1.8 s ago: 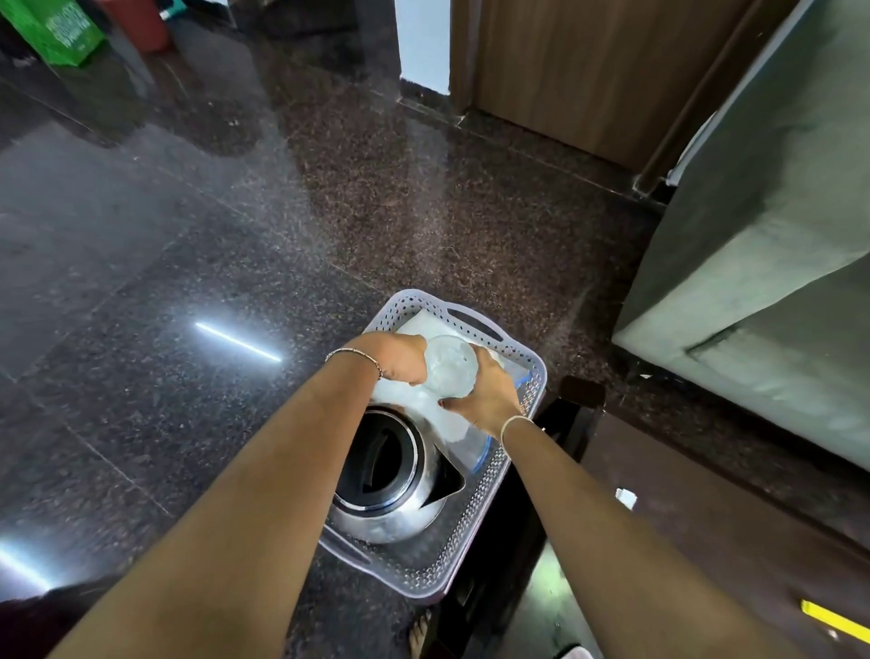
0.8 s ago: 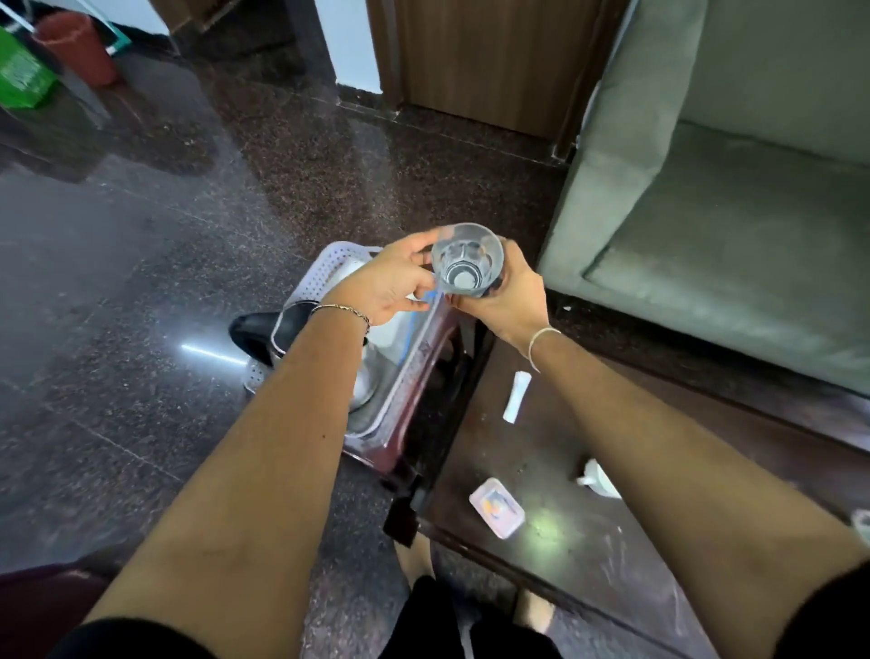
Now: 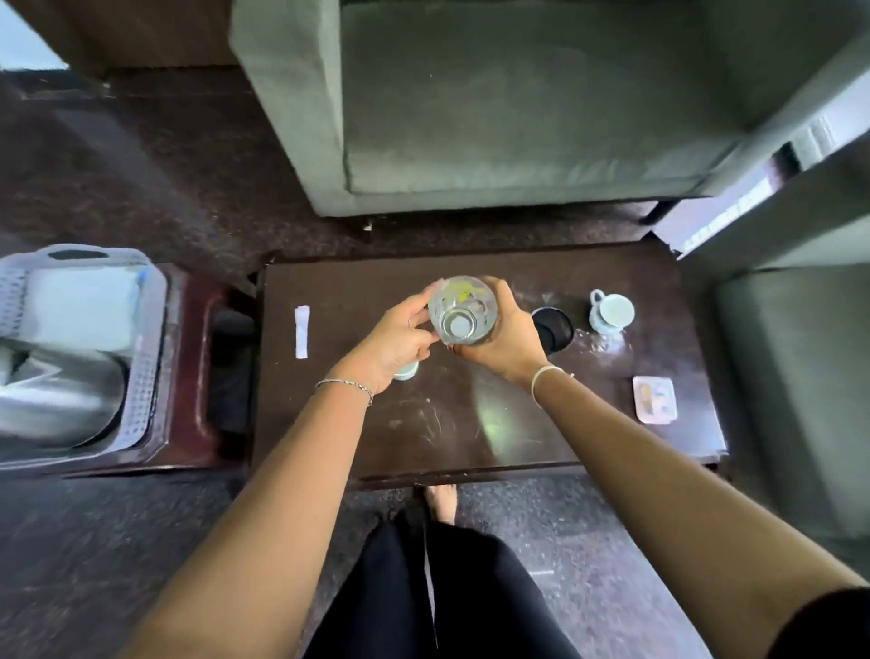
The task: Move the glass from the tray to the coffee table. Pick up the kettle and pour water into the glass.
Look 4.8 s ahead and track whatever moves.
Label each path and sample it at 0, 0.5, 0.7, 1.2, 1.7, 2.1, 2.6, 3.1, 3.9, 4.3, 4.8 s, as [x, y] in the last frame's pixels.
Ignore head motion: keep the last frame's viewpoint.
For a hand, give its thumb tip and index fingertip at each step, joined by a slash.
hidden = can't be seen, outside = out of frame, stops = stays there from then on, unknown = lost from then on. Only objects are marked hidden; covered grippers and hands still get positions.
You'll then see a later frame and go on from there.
clear drinking glass: [462, 311] [484, 384] [487, 386] [491, 384] stops
steel kettle with black handle: [48, 397] [48, 397] [48, 397] [48, 397] [48, 397] [48, 397] [48, 397] [32, 391] [37, 391] [5, 362] [60, 357]
left hand: [421, 348]/[444, 286] [464, 405]/[471, 362] [470, 406]/[475, 367] [472, 396]/[475, 360] [371, 350]/[360, 320] [101, 404]/[78, 377] outside outside outside outside outside
right hand: [447, 341]/[474, 285] [474, 404]/[497, 366] [476, 403]/[501, 367] [476, 404]/[508, 356] [425, 367]/[442, 312] [197, 360]/[187, 302] outside outside/[5, 348] outside outside outside/[0, 261]

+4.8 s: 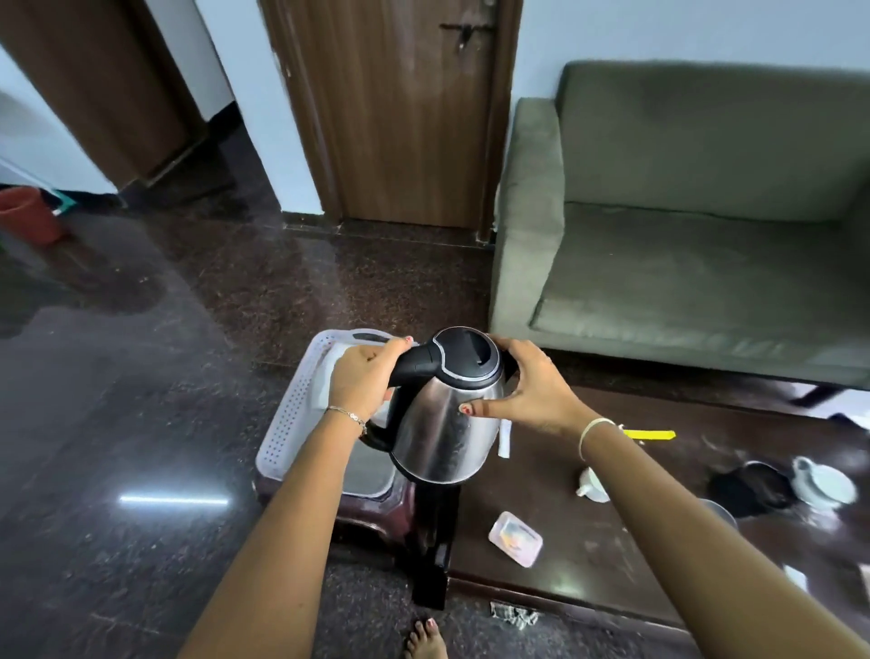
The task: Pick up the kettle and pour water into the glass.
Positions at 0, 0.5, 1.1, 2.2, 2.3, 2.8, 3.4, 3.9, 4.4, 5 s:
steel kettle with black handle: [449, 406] [662, 534] [702, 571] [680, 563] [682, 563] [678, 555] [683, 557] [684, 556] [678, 552] [677, 550]
left hand: [410, 339]/[412, 368] [654, 467]/[627, 513] [718, 515]/[692, 557] [707, 509]/[687, 545] [709, 508]/[691, 546] [708, 503]/[692, 540] [719, 503]/[698, 538] [726, 501]/[700, 535] [724, 498]/[698, 530] [725, 494]/[697, 530]
right hand: [460, 405]/[477, 338] [701, 560]/[717, 455] [747, 595]/[767, 505] [718, 578]/[735, 502] [719, 577]/[738, 502] [717, 571]/[737, 497] [722, 571]/[742, 498] [727, 571]/[747, 498] [721, 568]/[741, 496] [720, 565]/[741, 494]

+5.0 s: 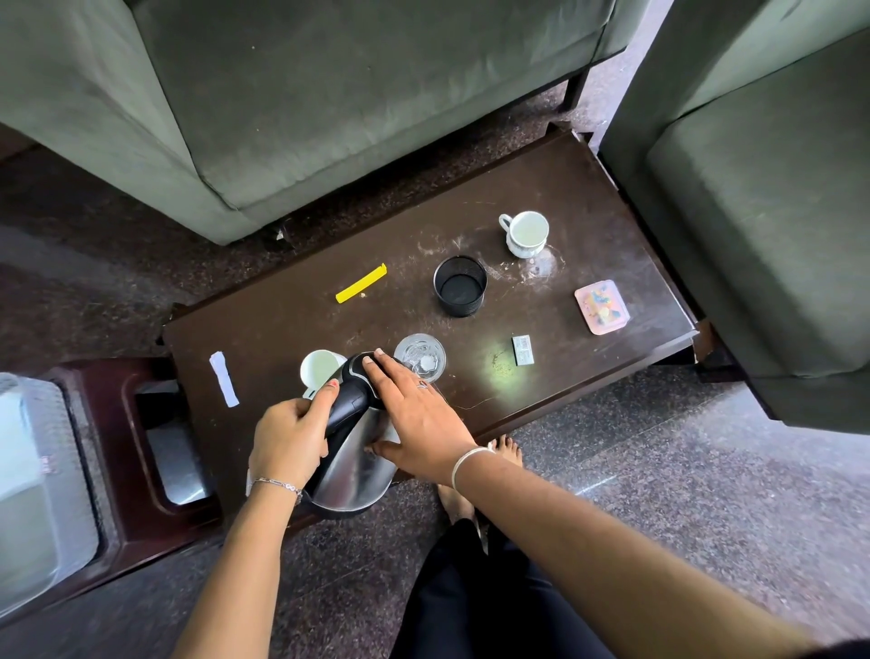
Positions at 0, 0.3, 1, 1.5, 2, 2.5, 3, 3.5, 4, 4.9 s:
steel kettle with black handle: [351, 439] [348, 439] [348, 439] [344, 438] [348, 439] [364, 432] [366, 436] [344, 444] [213, 471] outside
left hand: [332, 379]/[324, 434] [334, 379]/[328, 433] [338, 380]/[330, 432] [334, 378]/[328, 428] [332, 381]/[325, 433] [319, 399]/[323, 444] [297, 435]/[307, 471] [247, 472]/[258, 518] [43, 541]/[68, 570] outside
right hand: [372, 443]/[369, 354] [370, 444]/[371, 353] [370, 447]/[373, 355] [365, 448]/[371, 355] [368, 449]/[372, 356] [379, 445]/[362, 366] [388, 461]/[340, 387] [322, 513]/[284, 424] [135, 580]/[40, 479] outside

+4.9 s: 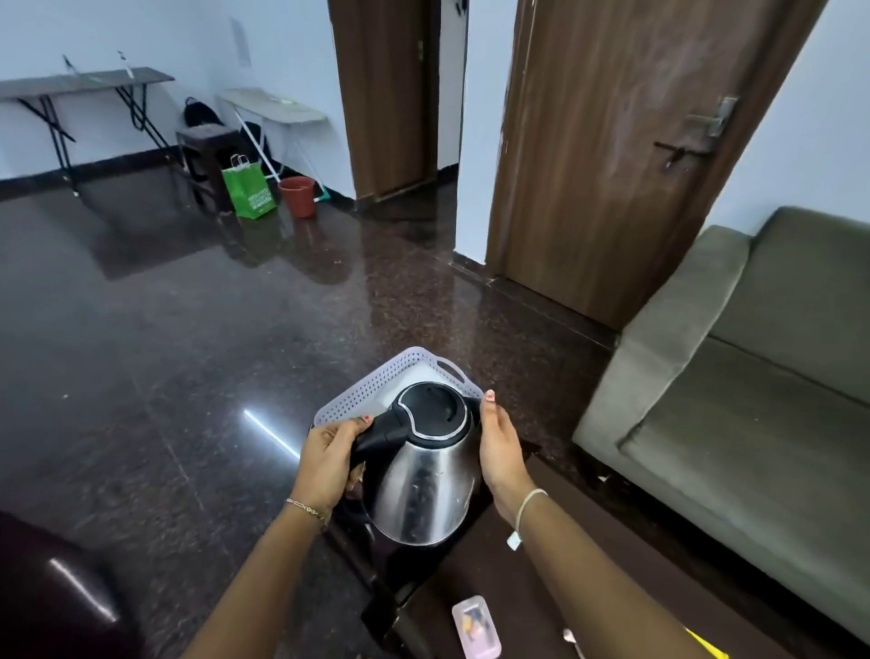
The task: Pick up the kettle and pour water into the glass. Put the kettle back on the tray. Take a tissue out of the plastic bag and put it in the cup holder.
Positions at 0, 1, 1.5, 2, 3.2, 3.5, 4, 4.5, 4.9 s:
steel kettle with black handle: [423, 462] [376, 413] stops
clear plastic bag with blue zip: [408, 380] [408, 380] [408, 380] [408, 380] [408, 380] [427, 395] [457, 365] [495, 354] [525, 381]
stack of white tissues: [406, 380] [406, 380] [406, 380] [406, 380] [406, 380] [424, 394] [458, 369] [491, 364] [515, 397]
left hand: [365, 418]/[363, 454] [358, 354]/[348, 369] [358, 356]/[349, 368] [384, 347]/[378, 359] [461, 420]/[457, 427] [450, 409]/[443, 404] [444, 371]/[452, 359] [475, 366]/[488, 341] [494, 388]/[521, 342]
right hand: [483, 396]/[468, 398] [423, 427]/[422, 429] [420, 423]/[415, 427] [427, 416]/[422, 414] [472, 434]/[472, 418] [471, 427]/[473, 412] [468, 371]/[477, 369] [501, 357]/[495, 354] [529, 399]/[517, 375]

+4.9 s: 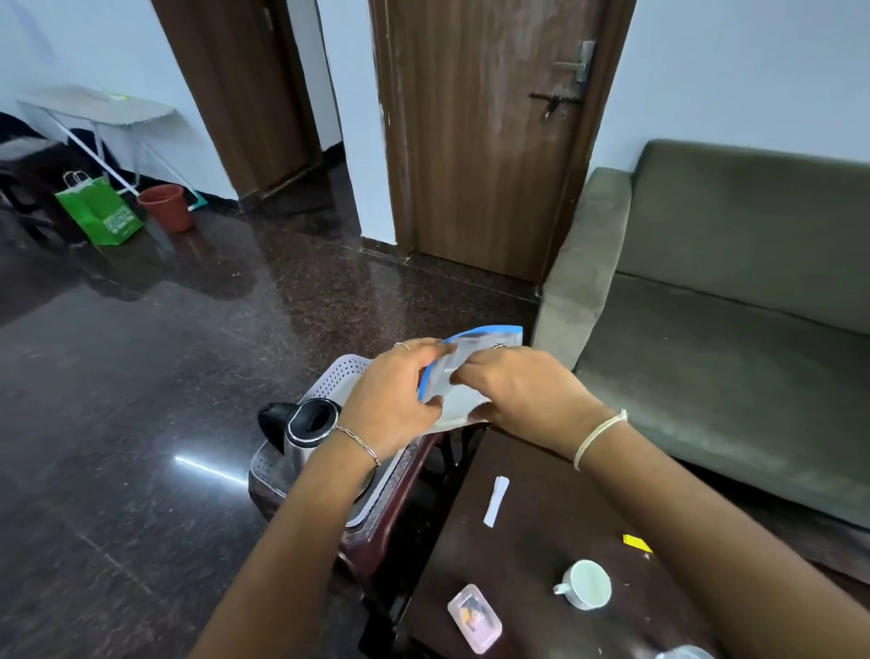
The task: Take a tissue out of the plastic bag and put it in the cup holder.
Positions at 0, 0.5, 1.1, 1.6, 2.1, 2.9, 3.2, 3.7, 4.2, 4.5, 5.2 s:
clear plastic bag with blue zip: [465, 376] [455, 394] [426, 418] [442, 398] [451, 411] [384, 376] [377, 401] [375, 406] [375, 419] [374, 419] [364, 405]
stack of white tissues: [459, 394] [443, 408] [411, 421] [429, 394] [440, 403] [518, 402] [460, 398] [450, 407] [449, 406] [443, 403] [458, 393]
left hand: [437, 401]/[452, 343] [430, 386]/[464, 336] [453, 358]/[475, 348] [386, 332]/[377, 327] [385, 352]/[392, 355] [337, 339]/[337, 335] [337, 357]/[343, 356] [325, 371]/[327, 373] [332, 389]/[325, 374] [345, 390]/[335, 385] [446, 340]/[457, 377]
right hand: [475, 402]/[456, 379] [452, 451]/[455, 431] [413, 413]/[419, 433] [465, 377]/[449, 378] [451, 409]/[447, 394] [527, 408]/[522, 406] [465, 402]/[460, 397] [457, 410]/[451, 408] [454, 410]/[450, 409] [450, 408]/[445, 405] [461, 387]/[458, 388]

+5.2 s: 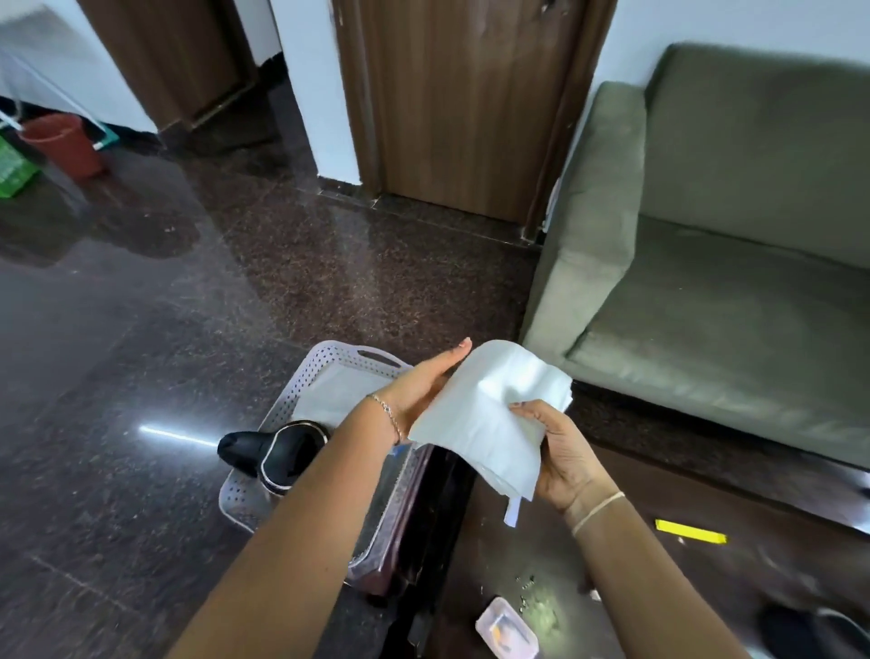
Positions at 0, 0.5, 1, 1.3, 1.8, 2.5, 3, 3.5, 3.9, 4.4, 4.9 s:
stack of white tissues: [492, 412] [648, 460] outside outside outside outside outside [862, 621] [862, 639] outside outside
left hand: [474, 344]/[492, 393] [625, 437]/[622, 418] outside outside outside outside outside [835, 640]/[835, 646] [837, 639]/[840, 630] outside/[859, 622] outside/[858, 640]
right hand: [503, 412]/[490, 403] [682, 476]/[677, 453] outside outside outside outside outside outside outside outside outside

